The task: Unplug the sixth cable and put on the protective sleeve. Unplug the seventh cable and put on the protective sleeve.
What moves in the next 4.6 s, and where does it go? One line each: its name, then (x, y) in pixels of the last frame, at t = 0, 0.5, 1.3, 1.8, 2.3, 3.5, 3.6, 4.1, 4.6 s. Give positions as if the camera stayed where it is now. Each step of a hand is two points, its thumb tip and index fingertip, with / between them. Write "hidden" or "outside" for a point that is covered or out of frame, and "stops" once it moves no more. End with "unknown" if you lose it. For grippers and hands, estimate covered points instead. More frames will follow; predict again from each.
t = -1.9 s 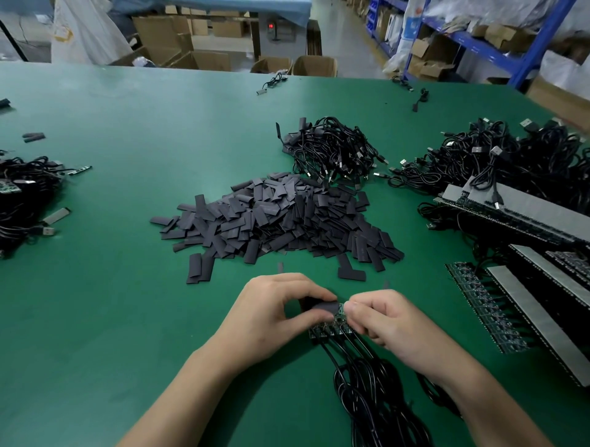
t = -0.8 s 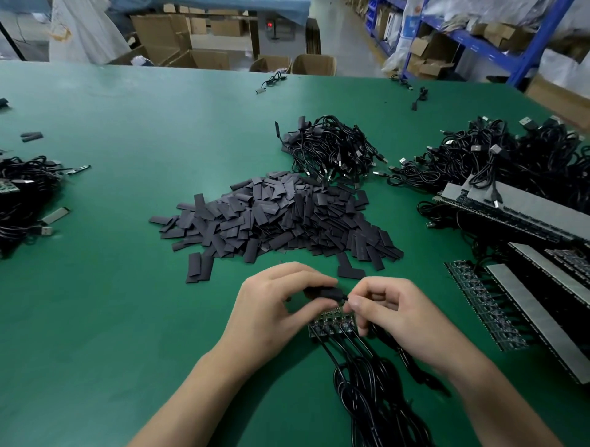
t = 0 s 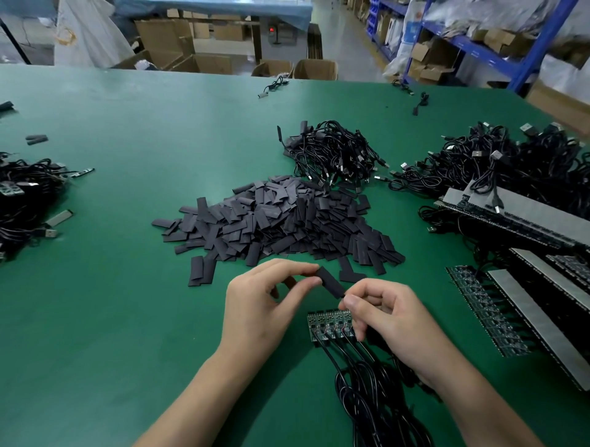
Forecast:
circuit board strip with attached cables: (331, 325) (331, 325) (325, 321) (327, 307) (339, 306) (337, 317) stops
black USB cable with small board: (405, 370) (407, 373) (358, 110) hidden hidden hidden hidden hidden hidden
dark protective sleeve: (330, 282) (324, 279) (319, 87) hidden hidden hidden hidden hidden hidden
black USB cable with small board: hidden hidden hidden hidden (341, 371) (441, 377) (457, 372) (408, 372) (408, 370)
dark protective sleeve: hidden hidden hidden hidden hidden (252, 251) (252, 251) (312, 281) (325, 305)
left hand: (316, 278)/(315, 268) (316, 275)/(311, 271) (336, 345)/(321, 306) (326, 314)/(319, 298) (327, 300)/(329, 303) (263, 258)/(248, 246) (257, 257)/(246, 244) (306, 282)/(308, 281) (335, 315)/(327, 304)
right hand: (345, 296)/(339, 309) (343, 308)/(335, 303) (354, 107)/(355, 127) (327, 250)/(318, 262) (328, 306)/(327, 302) (401, 258)/(390, 276) (421, 253)/(417, 273) (344, 291)/(342, 311) (338, 293)/(338, 308)

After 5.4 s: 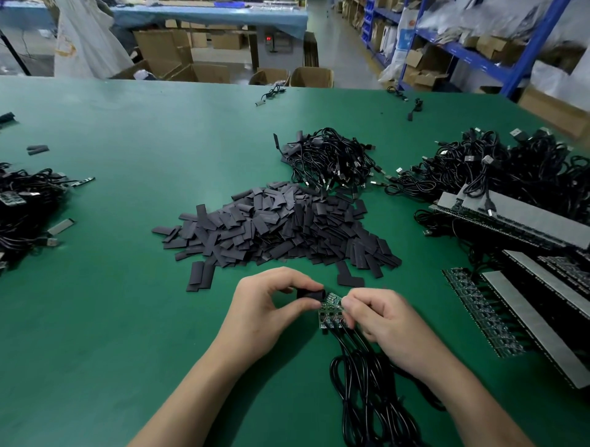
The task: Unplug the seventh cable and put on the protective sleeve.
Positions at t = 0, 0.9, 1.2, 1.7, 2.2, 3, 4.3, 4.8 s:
black USB cable with small board: (406, 374) (420, 388) (419, 389) (410, 378) (412, 376) (415, 383) (410, 378) (402, 375)
dark protective sleeve: (311, 295) (311, 302) (312, 306) (313, 301) (313, 306) (317, 307) (329, 288) (326, 284)
left hand: (317, 302)/(319, 287) (319, 309)/(322, 296) (320, 313)/(324, 297) (322, 308)/(323, 295) (327, 314)/(326, 298) (329, 308)/(328, 298) (316, 290)/(317, 275) (322, 282)/(321, 274)
right hand: (345, 299)/(352, 328) (336, 305)/(354, 332) (337, 303)/(353, 331) (347, 301)/(341, 325) (342, 304)/(339, 315) (337, 304)/(334, 316) (340, 296)/(335, 312) (338, 298)/(331, 310)

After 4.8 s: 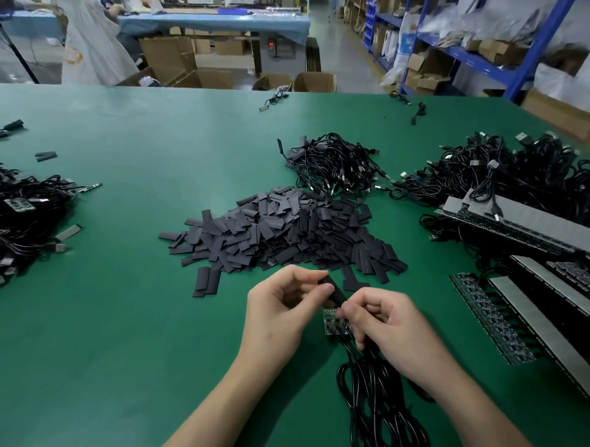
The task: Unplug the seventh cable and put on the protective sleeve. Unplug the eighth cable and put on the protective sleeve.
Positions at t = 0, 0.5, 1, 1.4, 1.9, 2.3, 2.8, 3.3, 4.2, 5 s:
circuit board strip with attached cables: (336, 323) (336, 323) (336, 323) (336, 323) (337, 309) (342, 310) (343, 311) (343, 311) (338, 319) (338, 319)
black USB cable with small board: (410, 382) (359, 326) (380, 301) (357, 114) hidden hidden hidden hidden hidden hidden
dark protective sleeve: (333, 290) (304, 268) (318, 157) (326, 92) hidden hidden hidden hidden hidden hidden
black USB cable with small board: hidden hidden hidden hidden hidden hidden hidden hidden (371, 340) (434, 323)
dark protective sleeve: hidden hidden hidden hidden hidden (214, 282) (214, 282) (214, 282) (215, 274) (207, 265)
left hand: (329, 288)/(327, 280) (296, 267)/(293, 259) (315, 278)/(306, 257) (355, 342)/(337, 302) (327, 308)/(333, 296) (327, 303)/(332, 302) (328, 303)/(336, 303) (330, 300)/(339, 301) (227, 266)/(210, 245) (220, 256)/(218, 252)
right hand: (345, 304)/(338, 316) (358, 300)/(355, 312) (365, 283)/(358, 284) (347, 102)/(356, 104) (339, 265)/(328, 271) (330, 308)/(327, 308) (334, 312)/(333, 312) (334, 308)/(328, 306) (396, 288)/(363, 289) (469, 242)/(454, 263)

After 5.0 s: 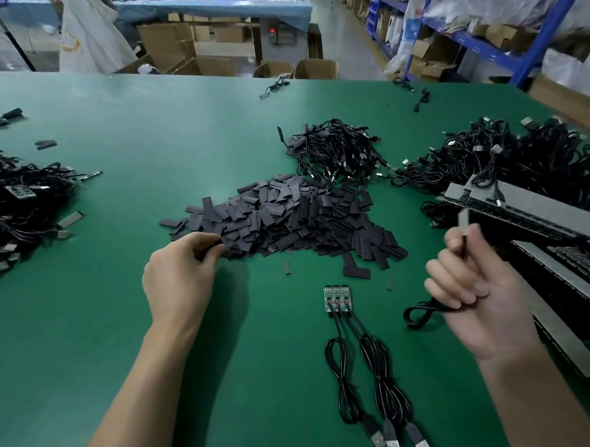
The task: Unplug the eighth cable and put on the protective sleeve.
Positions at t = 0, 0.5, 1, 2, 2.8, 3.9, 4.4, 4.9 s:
black USB cable with small board: (433, 306) (366, 281) (364, 292) (369, 290) (365, 300) (370, 306) (375, 306) (381, 297)
dark protective sleeve: (208, 250) (287, 264) (313, 285) (312, 273) (313, 287) (323, 291) (328, 296) (330, 279)
left hand: (221, 242)/(219, 238) (290, 263)/(290, 257) (329, 283)/(337, 281) (315, 280)/(317, 270) (320, 293)/(322, 279) (329, 298)/(329, 286) (335, 300)/(334, 289) (328, 286)/(324, 261)
right hand: (470, 226)/(454, 246) (350, 275)/(353, 296) (331, 293)/(335, 288) (351, 284)/(353, 292) (346, 299)/(356, 305) (344, 297)/(343, 305) (346, 300)/(347, 309) (351, 292)/(353, 302)

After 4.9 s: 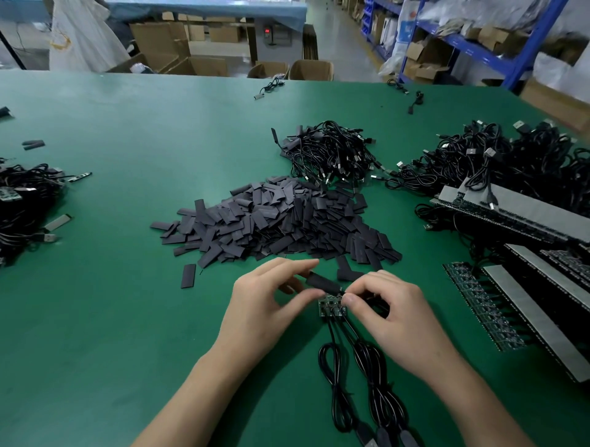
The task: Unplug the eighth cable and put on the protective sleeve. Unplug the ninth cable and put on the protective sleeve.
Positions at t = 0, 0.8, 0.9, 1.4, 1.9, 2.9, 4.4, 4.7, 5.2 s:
black USB cable with small board: (374, 302) (372, 302) (368, 306) (346, 291) (387, 170) (342, 122) stops
dark protective sleeve: (323, 284) (326, 277) (324, 281) (293, 261) hidden hidden hidden hidden hidden
black USB cable with small board: (336, 384) (336, 384) (336, 384) (336, 384) (336, 384) (334, 379) (328, 365) (442, 351) (399, 368)
left hand: (321, 291)/(317, 265) (311, 278)/(314, 262) (310, 277)/(313, 267) (281, 257)/(283, 247) (297, 262)/(302, 276) (339, 315)/(326, 286) (290, 257)/(294, 260) (236, 257)/(239, 237) (238, 256)/(237, 239)
right hand: (344, 297)/(347, 307) (341, 295)/(340, 301) (334, 299)/(335, 303) (347, 303)/(350, 296) (363, 169)/(365, 172) (326, 298)/(327, 288) (315, 298)/(316, 311) (392, 256)/(379, 278) (340, 291)/(336, 312)

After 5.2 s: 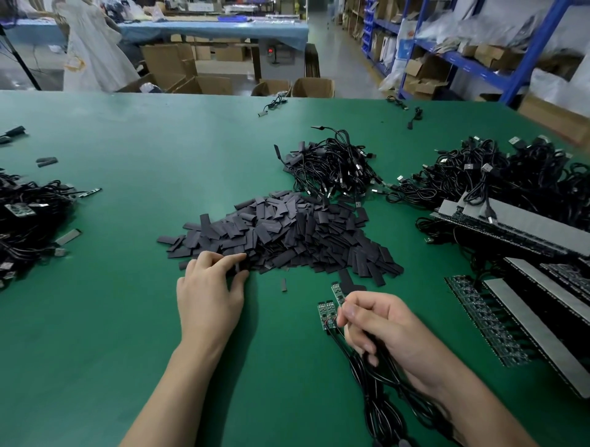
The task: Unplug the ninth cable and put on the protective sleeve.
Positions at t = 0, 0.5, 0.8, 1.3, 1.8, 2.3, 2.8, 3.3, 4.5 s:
black USB cable with small board: (401, 382) (399, 379) (400, 378) (399, 384) (394, 364) (404, 376) (405, 378) (399, 366) (408, 373)
dark protective sleeve: (237, 265) (249, 267) (321, 309) (328, 312) (312, 298) (317, 304) (318, 318) (317, 313) (322, 314)
left hand: (241, 269)/(241, 252) (251, 272)/(254, 266) (318, 313)/(320, 299) (338, 324)/(332, 301) (317, 304)/(319, 290) (318, 311)/(320, 297) (322, 320)/(325, 306) (324, 316)/(325, 303) (332, 317)/(331, 305)
right hand: (342, 305)/(338, 326) (345, 304)/(343, 324) (335, 303)/(336, 315) (338, 302)/(339, 315) (351, 300)/(359, 328) (339, 311)/(361, 338) (336, 319)/(362, 343) (350, 322)/(340, 305) (347, 323)/(338, 303)

